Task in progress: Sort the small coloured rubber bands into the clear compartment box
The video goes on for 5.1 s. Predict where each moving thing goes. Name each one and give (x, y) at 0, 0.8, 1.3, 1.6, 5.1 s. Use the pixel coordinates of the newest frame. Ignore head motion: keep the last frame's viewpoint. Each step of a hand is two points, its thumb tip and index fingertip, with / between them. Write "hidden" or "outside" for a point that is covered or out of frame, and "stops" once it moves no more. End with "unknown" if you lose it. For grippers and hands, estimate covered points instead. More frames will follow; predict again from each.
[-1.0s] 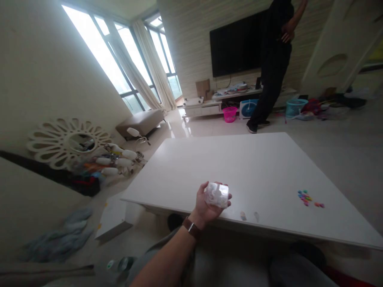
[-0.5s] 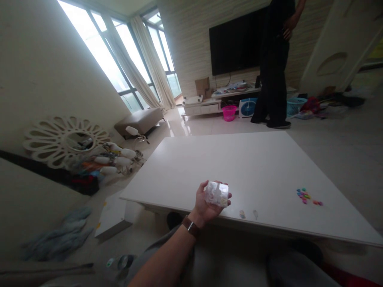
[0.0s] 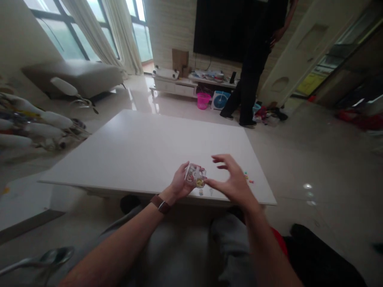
clear plastic lid: (196, 174) (191, 173) (192, 174) (192, 171) (208, 183)
yellow rubber bands: (200, 183) hidden hidden hidden (195, 174)
left hand: (191, 163)/(199, 167) (188, 163)/(193, 168) (189, 163)/(195, 168) (187, 163)/(194, 168) (182, 167)/(186, 168)

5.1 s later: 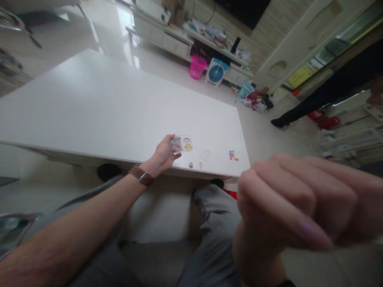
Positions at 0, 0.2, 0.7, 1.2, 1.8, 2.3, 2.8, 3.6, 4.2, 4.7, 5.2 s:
clear compartment box: (182, 144) (182, 145) (183, 145) (181, 145) (181, 143) (180, 143) (181, 145) (181, 143) (179, 142) (175, 137) (168, 134)
left hand: (174, 137)/(179, 139) (175, 136)/(178, 139) (180, 136)/(180, 140) (179, 135)/(179, 139) (178, 135)/(179, 138) (177, 134)/(178, 138) (180, 135)/(179, 140) (180, 133)/(180, 138) (174, 131)/(175, 138) (170, 128)/(173, 133) (160, 125)/(163, 129)

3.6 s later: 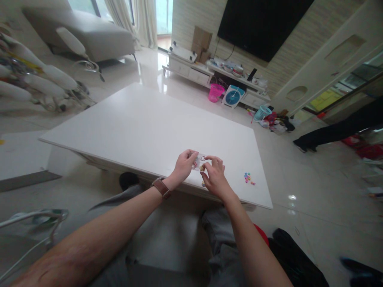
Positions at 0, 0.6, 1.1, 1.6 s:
clear compartment box: (199, 162) (196, 160) (194, 156) (188, 152)
left hand: (199, 153)/(198, 157) (194, 150)/(193, 156) (190, 147)/(192, 152) (182, 144)/(184, 147)
right hand: (203, 173)/(201, 171) (207, 165)/(208, 166) stops

